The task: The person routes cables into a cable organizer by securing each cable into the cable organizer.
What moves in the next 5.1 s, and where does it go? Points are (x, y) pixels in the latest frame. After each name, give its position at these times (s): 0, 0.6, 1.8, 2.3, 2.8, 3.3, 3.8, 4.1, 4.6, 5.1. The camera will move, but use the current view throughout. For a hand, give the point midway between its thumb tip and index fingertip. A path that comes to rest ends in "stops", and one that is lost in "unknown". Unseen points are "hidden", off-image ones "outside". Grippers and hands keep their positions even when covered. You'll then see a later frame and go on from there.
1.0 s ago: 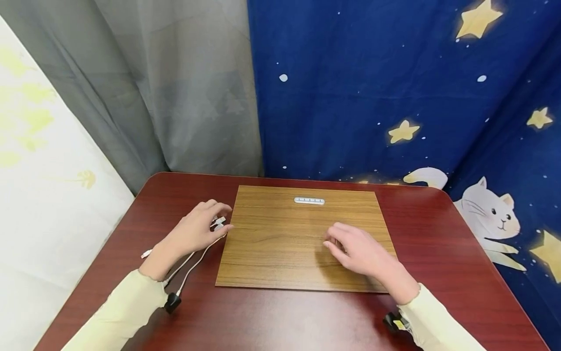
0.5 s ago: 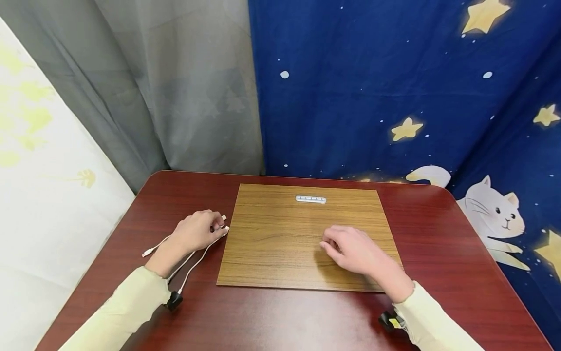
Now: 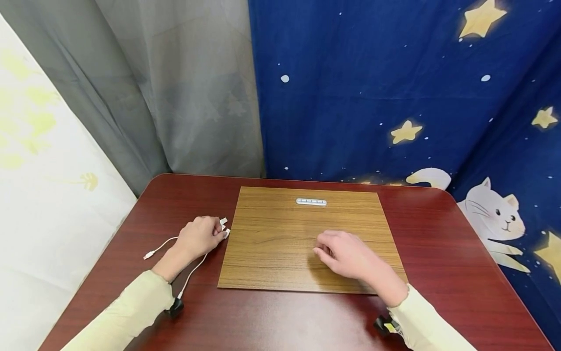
short white USB cable: (201, 262) (200, 262) (199, 252) (199, 244) (201, 238) (203, 230) (204, 223) (204, 219) stops
left hand: (216, 235) (217, 235) (213, 227) (209, 218) (209, 210) (208, 204) (206, 200) (205, 197) stops
right hand: (314, 254) (300, 256) (280, 258) (274, 258) (268, 256) (259, 254) (253, 251) (248, 249) (232, 249) (211, 243)

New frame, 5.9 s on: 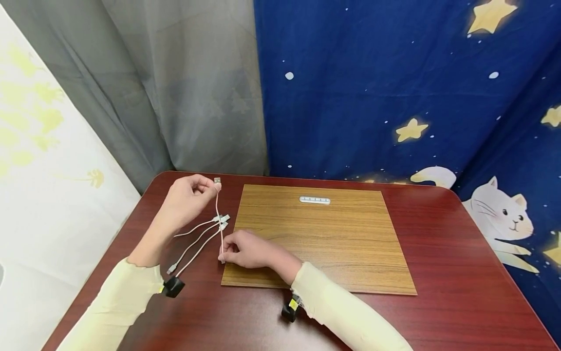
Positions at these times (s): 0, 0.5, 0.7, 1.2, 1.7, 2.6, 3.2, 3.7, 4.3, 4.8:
short white USB cable: (219, 219) (221, 219) (224, 219) (227, 219) (233, 220) (253, 216) (265, 218) (268, 219) (274, 218) (280, 217)
left hand: (212, 189) (212, 189) (214, 188) (217, 188) (223, 189) (246, 183) (259, 185) (263, 185) (268, 184) (274, 183)
right hand: (216, 261) (220, 262) (223, 261) (226, 263) (233, 263) (248, 259) (259, 260) (262, 261) (269, 260) (273, 258)

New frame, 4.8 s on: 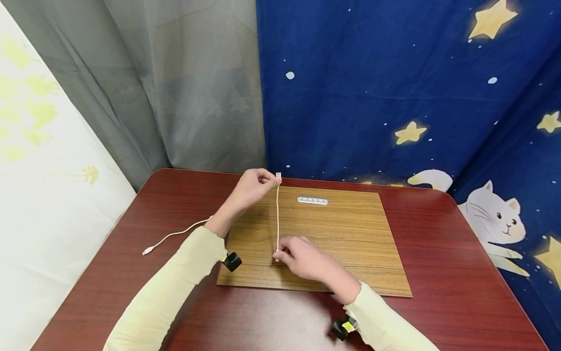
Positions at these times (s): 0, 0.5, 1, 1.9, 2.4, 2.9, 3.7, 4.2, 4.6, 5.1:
short white USB cable: (278, 217) (280, 218) (284, 218) (288, 219) (291, 218) (296, 217) (302, 218) stops
left hand: (273, 183) (275, 184) (282, 185) (283, 186) (286, 184) (292, 185) (295, 188) (297, 191) stops
right hand: (271, 258) (273, 259) (276, 259) (280, 258) (284, 256) (289, 255) (298, 254) stops

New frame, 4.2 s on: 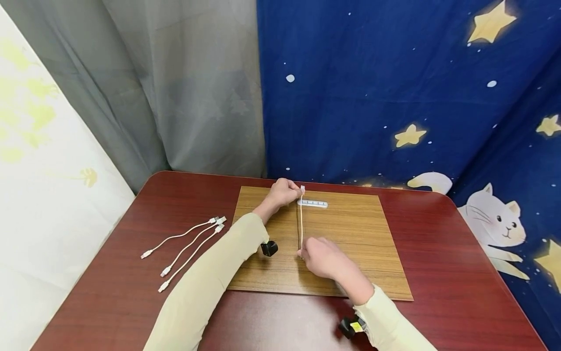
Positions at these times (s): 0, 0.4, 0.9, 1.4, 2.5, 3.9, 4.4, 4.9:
left hand: (297, 193) (297, 194) (297, 195) (296, 196) (297, 197) (269, 199) (254, 203) (238, 204)
right hand: (297, 257) (297, 255) (300, 255) (301, 254) (297, 253) (285, 247) (276, 250) (269, 250)

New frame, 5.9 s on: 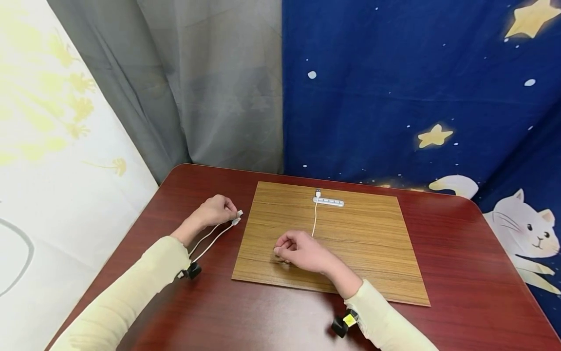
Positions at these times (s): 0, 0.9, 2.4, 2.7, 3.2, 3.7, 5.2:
short white USB cable: (207, 249) (205, 250) (213, 237) (215, 231) (217, 223) (221, 213) (227, 205)
left hand: (229, 216) (225, 224) (226, 212) (225, 206) (226, 196) (226, 186) (224, 175)
right hand: (270, 252) (259, 254) (251, 247) (250, 245) (248, 241) (241, 239) (218, 240)

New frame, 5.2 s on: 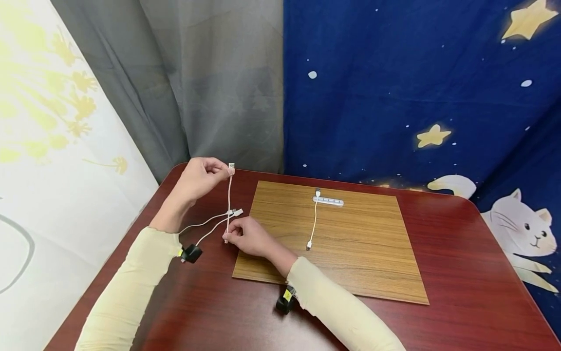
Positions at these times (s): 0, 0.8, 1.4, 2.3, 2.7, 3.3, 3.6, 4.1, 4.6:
short white USB cable: (229, 203) (237, 205) (250, 206) (266, 205) (272, 204) (278, 207) (284, 208) (294, 210) (298, 213)
left hand: (225, 174) (229, 172) (244, 173) (261, 173) (267, 171) (273, 173) (280, 175) (291, 178) (296, 181)
right hand: (219, 239) (235, 244) (245, 244) (261, 243) (267, 243) (272, 245) (278, 245) (287, 247) (289, 250)

